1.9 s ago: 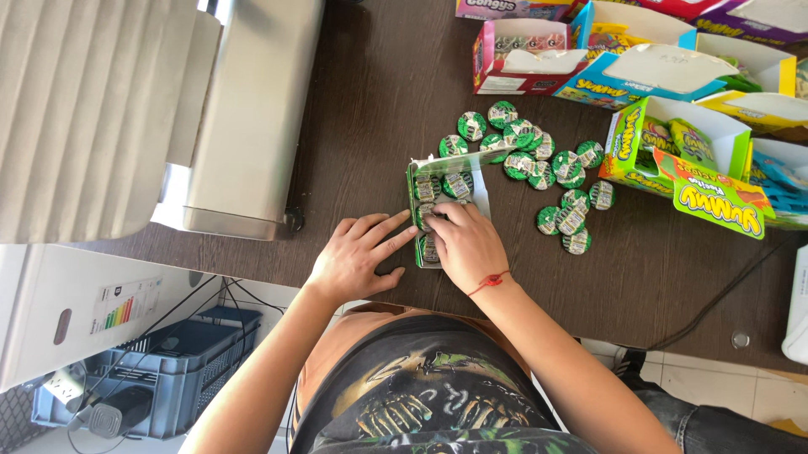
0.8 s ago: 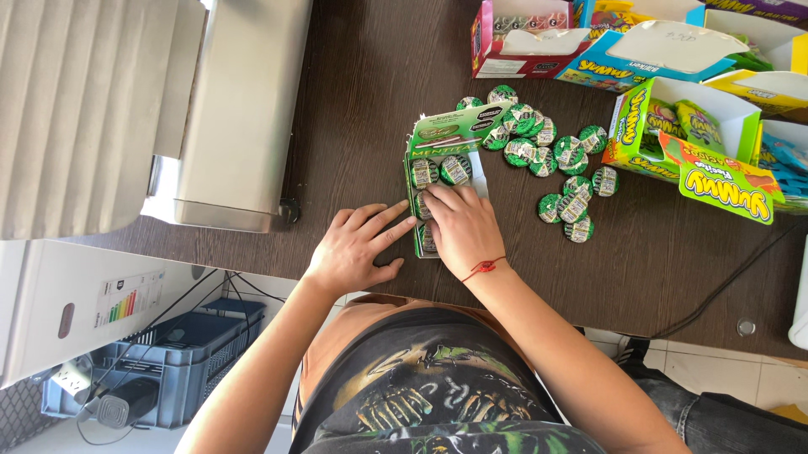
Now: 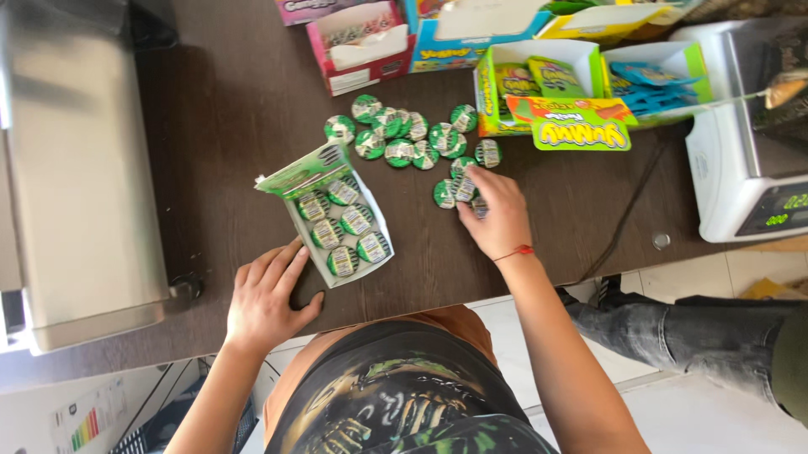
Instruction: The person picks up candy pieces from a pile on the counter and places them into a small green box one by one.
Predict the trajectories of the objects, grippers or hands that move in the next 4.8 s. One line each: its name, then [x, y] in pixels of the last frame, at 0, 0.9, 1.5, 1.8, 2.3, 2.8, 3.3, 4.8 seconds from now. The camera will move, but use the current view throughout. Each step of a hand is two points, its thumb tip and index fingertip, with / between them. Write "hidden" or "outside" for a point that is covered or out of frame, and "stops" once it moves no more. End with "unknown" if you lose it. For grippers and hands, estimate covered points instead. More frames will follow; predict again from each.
round green candy: [465, 188] [449, 202] [344, 258] stops
round green candy: [465, 169] [465, 169] [465, 169] [465, 169] [461, 170] [438, 187] [422, 199] hidden
right hand: [459, 206]/[465, 171] [449, 223]/[450, 182] [351, 275]/[345, 246] [351, 266]/[345, 250] [437, 196]/[440, 164] [458, 175]/[437, 185] [429, 200]/[423, 189] [467, 231]/[480, 190]

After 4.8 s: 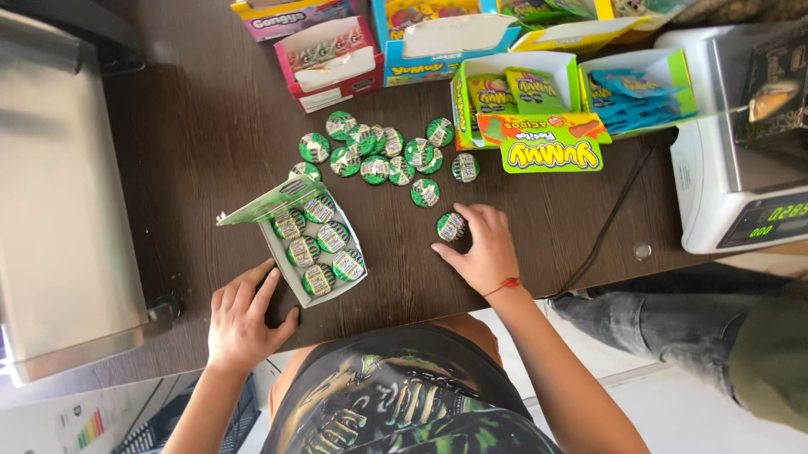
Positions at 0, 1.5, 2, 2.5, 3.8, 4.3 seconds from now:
round green candy: [451, 227] [349, 269] stops
round green candy: [425, 193] [428, 195] [430, 191] [421, 201] [321, 212] [321, 212]
right hand: [444, 248]/[456, 207] [415, 208]/[418, 181] [441, 190]/[440, 183] [434, 203]/[432, 194] [332, 228]/[324, 219] [379, 177]/[377, 168]

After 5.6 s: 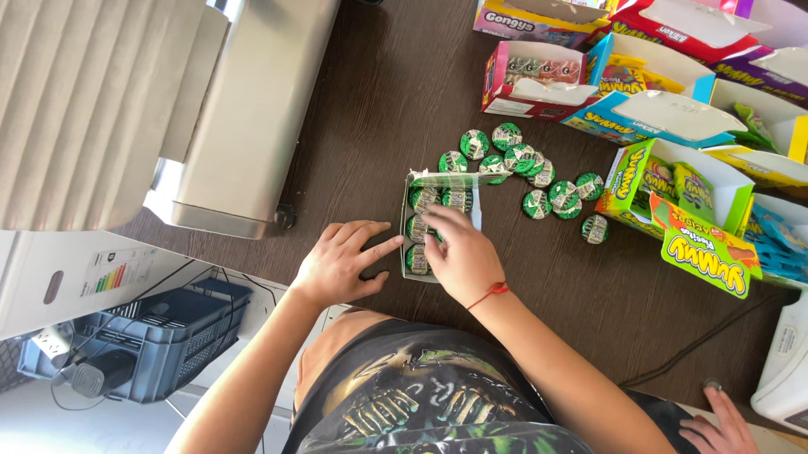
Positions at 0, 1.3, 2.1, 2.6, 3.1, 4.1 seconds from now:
round green candy: [519, 159] [529, 171] [422, 228] stops
round green candy: [530, 164] [530, 164] [530, 164] [530, 164] [530, 164] [515, 204]
right hand: [428, 239]/[420, 218] [543, 180]/[541, 177] [439, 228]/[436, 215] [425, 243]/[427, 236] [430, 242]/[428, 225] [529, 210]/[532, 189]

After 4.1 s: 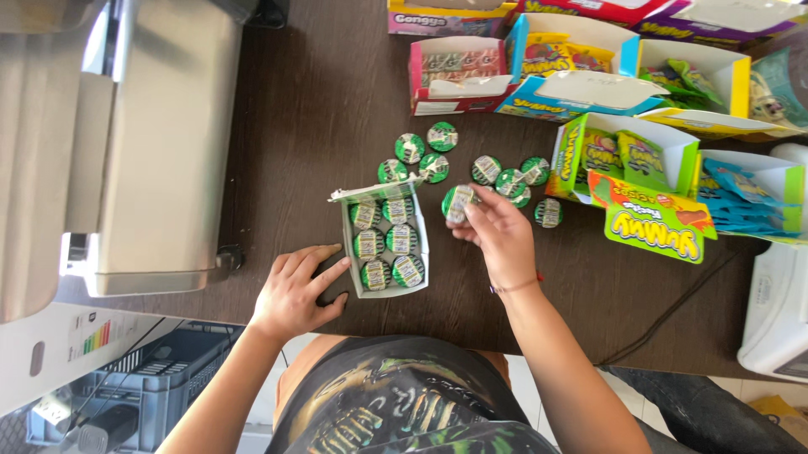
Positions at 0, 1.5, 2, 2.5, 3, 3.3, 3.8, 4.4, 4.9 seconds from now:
round green candy: [433, 168] [430, 167] [432, 190] [438, 190] [447, 190] [418, 225] [396, 204] stops
round green candy: [442, 136] [442, 136] [442, 136] [442, 136] [442, 136] [442, 136] [442, 136] [442, 132] [471, 170]
right hand: [469, 210]/[471, 187] [430, 181]/[431, 156] [456, 185]/[460, 169] [457, 205]/[436, 172] [441, 209]/[454, 168] [414, 243]/[417, 220] [405, 222]/[398, 217] [439, 153]/[441, 128] [481, 173]/[484, 163]

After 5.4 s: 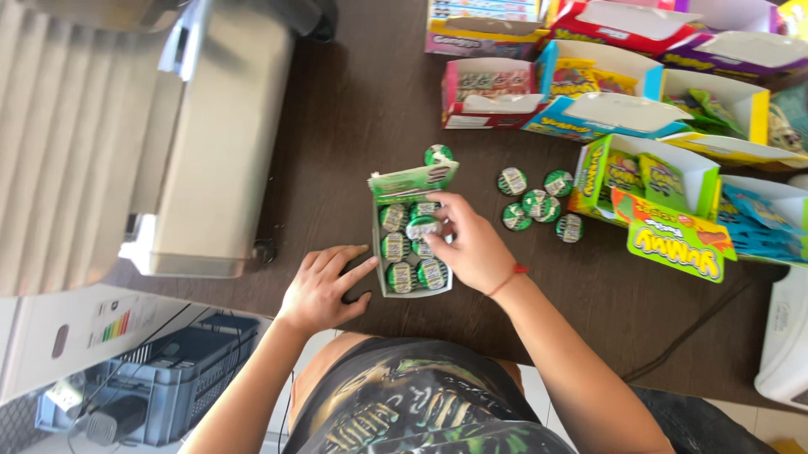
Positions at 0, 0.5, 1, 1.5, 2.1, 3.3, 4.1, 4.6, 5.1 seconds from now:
round green candy: [423, 228] [395, 217] stops
round green candy: [511, 182] [511, 182] [511, 182] [512, 180] [463, 278] [478, 253] [423, 239] stops
right hand: [430, 241]/[431, 197] [398, 224]/[399, 221] [397, 230]/[392, 225] [496, 202]/[503, 179] [498, 233]/[488, 202] [470, 271]/[487, 239] [429, 251]/[438, 233] [501, 236]/[508, 223] [505, 226]/[512, 215]

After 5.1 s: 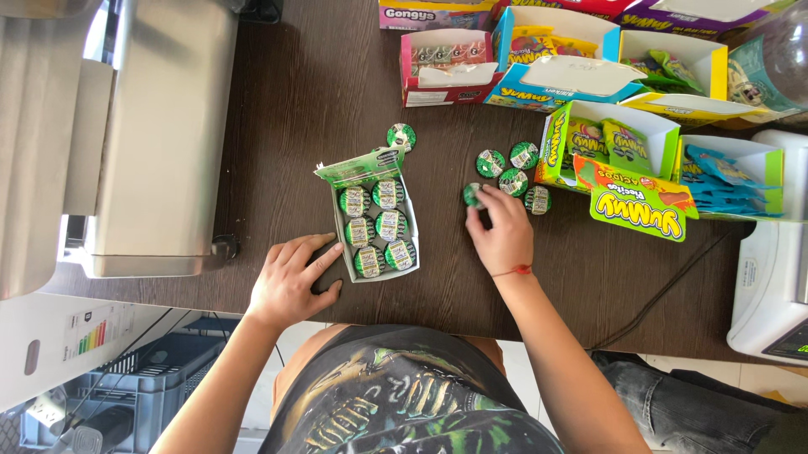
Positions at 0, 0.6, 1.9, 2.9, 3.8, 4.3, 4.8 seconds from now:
round green candy: [476, 195] [448, 211] [358, 231] stops
round green candy: [490, 163] [490, 163] [490, 163] [490, 202] [399, 255] stops
round green candy: [513, 183] [513, 183] [513, 183] [513, 183] [513, 183] [513, 186] [515, 208]
right hand: [472, 205]/[478, 193] [458, 223]/[459, 198] [368, 244]/[361, 229] [502, 209]/[495, 207] [413, 257]/[409, 254] [505, 204]/[513, 184] [531, 213]/[533, 204]

